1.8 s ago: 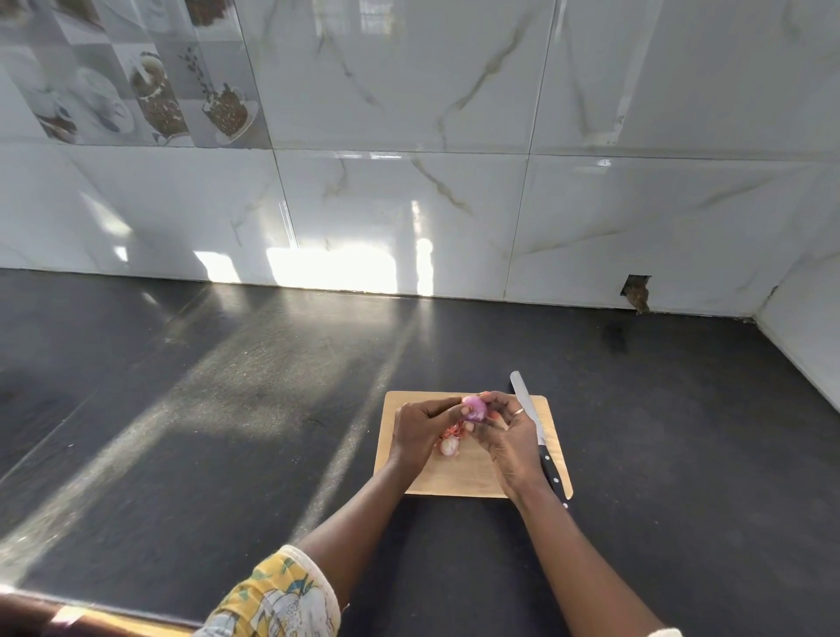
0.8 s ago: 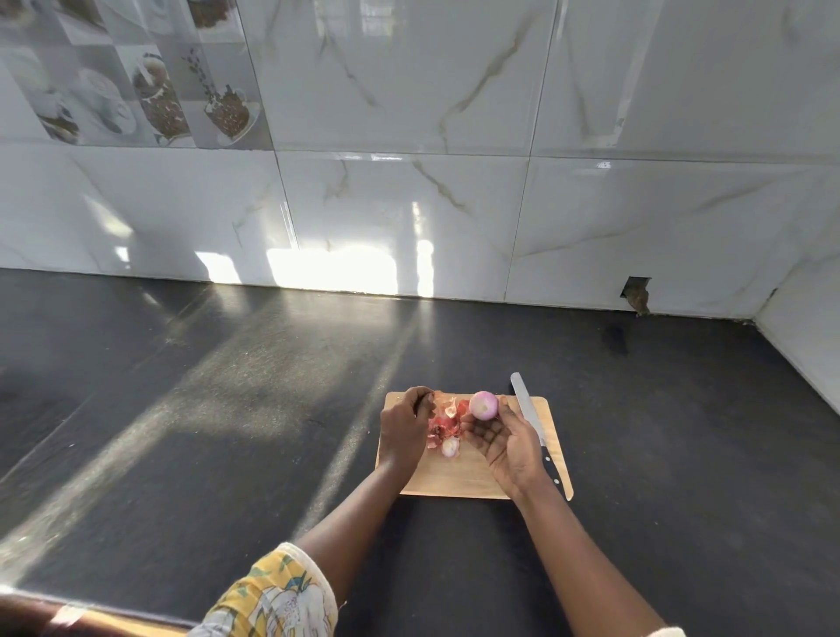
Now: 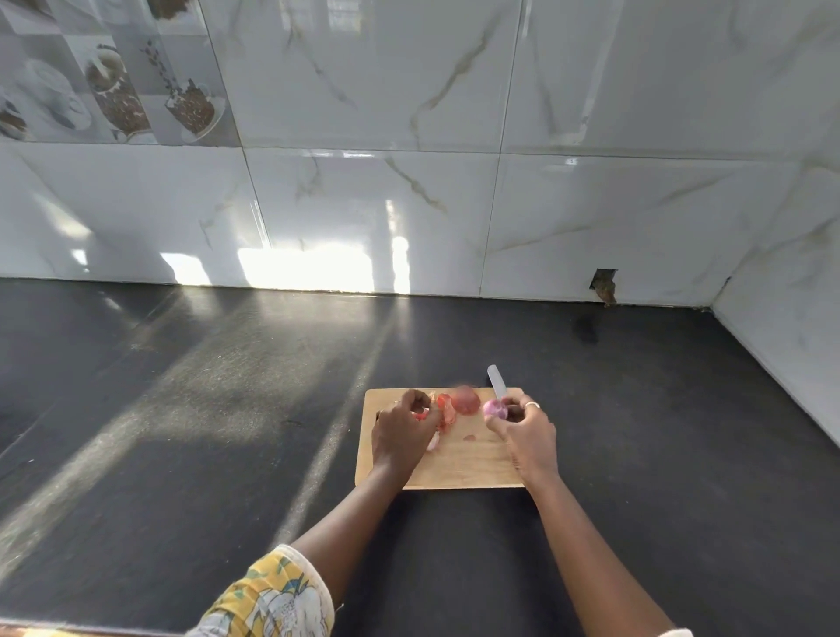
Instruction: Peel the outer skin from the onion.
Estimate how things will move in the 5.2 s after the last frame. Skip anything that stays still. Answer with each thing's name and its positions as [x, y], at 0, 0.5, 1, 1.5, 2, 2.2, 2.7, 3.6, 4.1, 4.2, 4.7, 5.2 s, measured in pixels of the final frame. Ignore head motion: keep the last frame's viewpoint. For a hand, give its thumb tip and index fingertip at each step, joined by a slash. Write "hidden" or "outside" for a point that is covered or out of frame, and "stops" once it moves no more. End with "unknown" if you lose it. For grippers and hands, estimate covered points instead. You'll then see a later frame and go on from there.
small onion with reddish skin: [465, 399] [465, 399] [465, 399] [463, 387] [460, 379] [454, 388] [456, 398] [445, 406] [454, 403] stops
left hand: [433, 401]/[428, 405] [444, 399]/[444, 386] [453, 406]/[464, 373] [461, 397]/[463, 372] [474, 387]/[447, 384] [459, 394]/[440, 393] [449, 404]/[450, 394] [416, 398]/[421, 400] [404, 400]/[410, 401] [406, 401]/[413, 397] [430, 392]/[437, 400] [440, 400]/[444, 419]
right hand: [485, 416]/[494, 405] [474, 426]/[488, 411] [486, 402]/[485, 380] [479, 398]/[466, 377] [468, 385]/[467, 371] [450, 398]/[458, 380] [445, 406]/[458, 385] [449, 411]/[450, 394] [461, 408]/[461, 392] [454, 414]/[455, 393] [440, 415]/[452, 387] [438, 419]/[453, 388]

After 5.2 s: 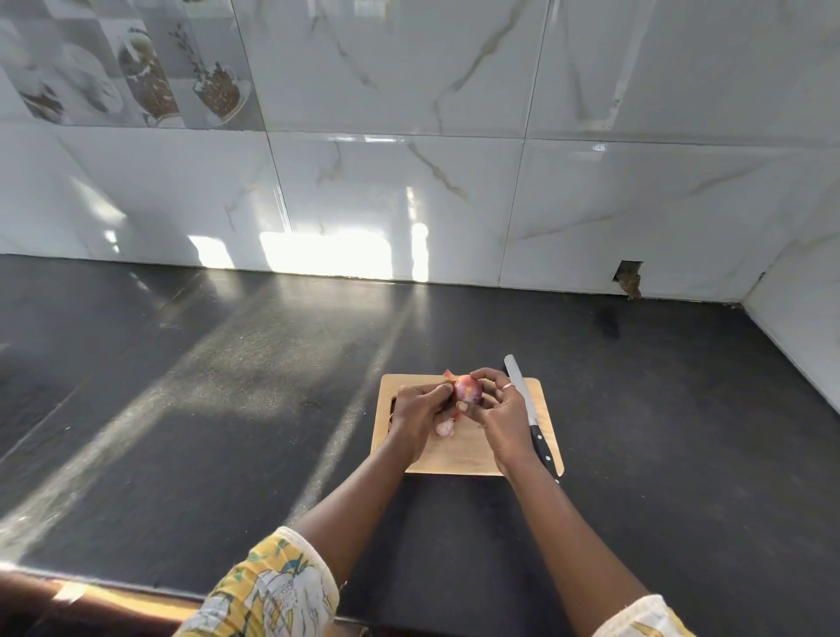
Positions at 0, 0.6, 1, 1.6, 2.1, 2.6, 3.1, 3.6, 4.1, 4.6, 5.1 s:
left hand: [455, 387]/[459, 406] [439, 385]/[446, 386] [445, 394]/[447, 377] [459, 393]/[459, 380] [454, 391]/[459, 381] [459, 389]/[461, 380] [452, 389]/[451, 387] [435, 399]/[438, 401] [439, 392]/[448, 386] [469, 385]/[469, 376] [458, 389]/[463, 390]
right hand: [453, 405]/[469, 375] [455, 408]/[465, 375] [453, 406]/[467, 377] [452, 412]/[460, 377] [456, 411]/[465, 380] [460, 404]/[471, 379] [465, 411]/[469, 379] [472, 401]/[479, 375] [475, 399]/[476, 375] [463, 405]/[472, 374] [460, 410]/[467, 378]

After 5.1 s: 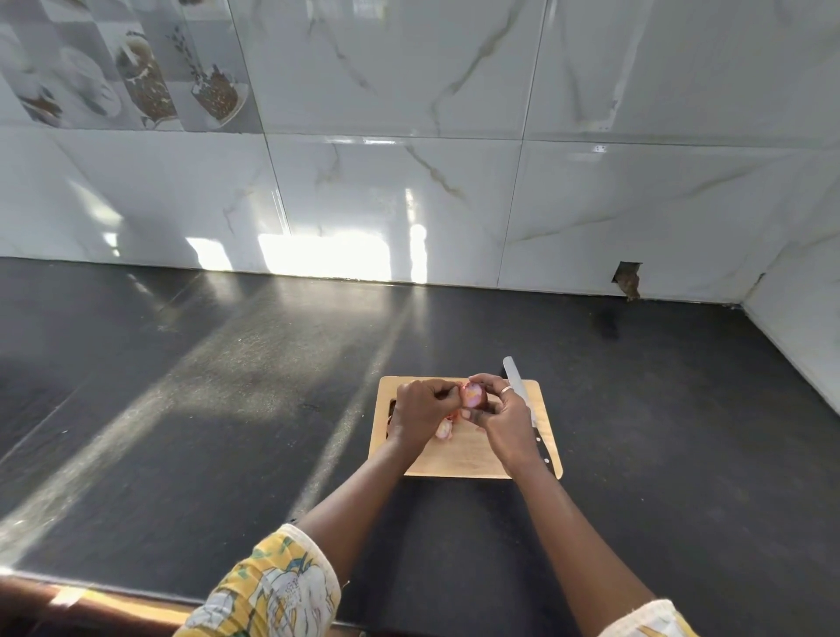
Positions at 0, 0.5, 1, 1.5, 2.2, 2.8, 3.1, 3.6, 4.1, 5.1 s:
left hand: [456, 391]/[461, 392] [445, 379]/[447, 382] [418, 384]/[421, 387] [459, 385]/[465, 382] [460, 395]/[456, 380] [469, 385]/[462, 371] [451, 381]/[457, 374] [439, 376]/[446, 377] [461, 386]/[463, 369] [458, 382]/[462, 377]
right hand: [459, 412]/[465, 380] [465, 404]/[469, 379] [472, 396]/[479, 379] [466, 397]/[468, 378] [459, 400]/[464, 375] [457, 407]/[458, 377] [453, 403]/[456, 376] [457, 399]/[462, 372] [460, 392]/[460, 369] [467, 401]/[469, 372]

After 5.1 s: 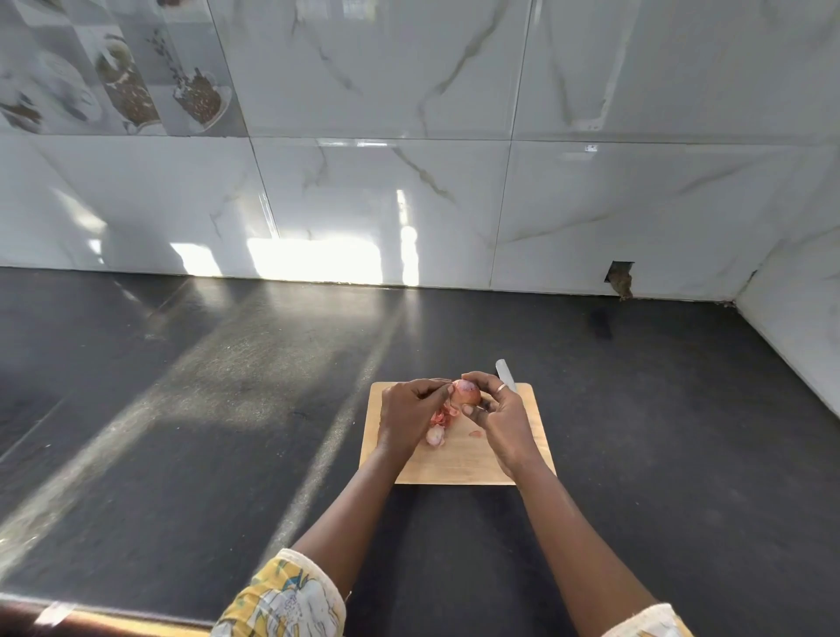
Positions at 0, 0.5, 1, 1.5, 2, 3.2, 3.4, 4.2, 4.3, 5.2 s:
left hand: [449, 388]/[453, 383] [431, 386]/[431, 390] [420, 393]/[423, 395] [447, 380]/[443, 367] [440, 385]/[447, 383] [451, 396]/[451, 382] [456, 394]/[455, 379] [452, 394]/[455, 383] [451, 390]/[453, 383] [441, 385]/[446, 385]

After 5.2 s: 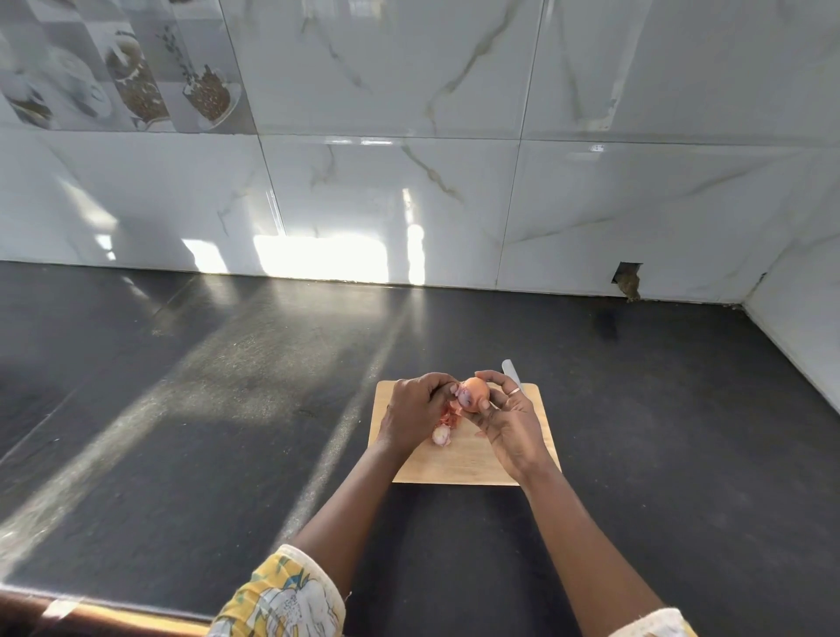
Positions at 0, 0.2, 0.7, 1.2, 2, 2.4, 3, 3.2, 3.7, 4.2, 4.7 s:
left hand: [448, 384]/[453, 384] [441, 383]/[450, 386] [441, 385]/[453, 394] [447, 394]/[452, 387] [466, 393]/[468, 387] [462, 399]/[465, 386] [465, 395]/[467, 386] [466, 400]/[468, 391] [470, 395]/[469, 381] [462, 394]/[460, 390] [445, 388]/[445, 389]
right hand: [472, 404]/[473, 378] [473, 398]/[474, 378] [477, 403]/[488, 377] [495, 394]/[490, 372] [470, 415]/[474, 387] [469, 426]/[472, 387] [471, 421]/[476, 386] [472, 420]/[475, 386] [480, 429]/[482, 383] [474, 412]/[480, 381] [469, 407]/[474, 384]

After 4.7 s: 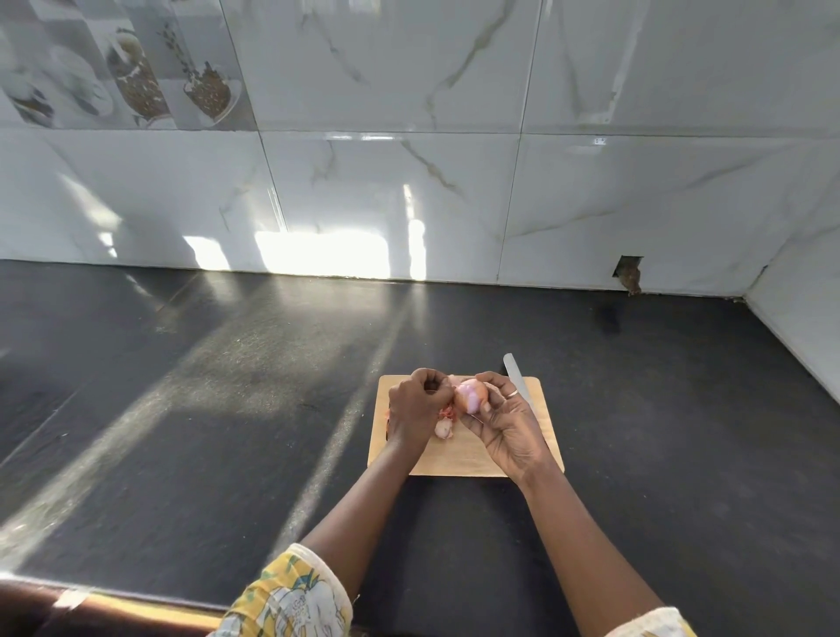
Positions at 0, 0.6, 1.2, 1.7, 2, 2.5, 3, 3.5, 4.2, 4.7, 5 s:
left hand: [447, 381]/[447, 382] [444, 393]/[449, 394] [461, 384]/[474, 390] [457, 388]/[461, 403] [459, 384]/[462, 404] [455, 382]/[461, 389] [456, 386]/[455, 368] stops

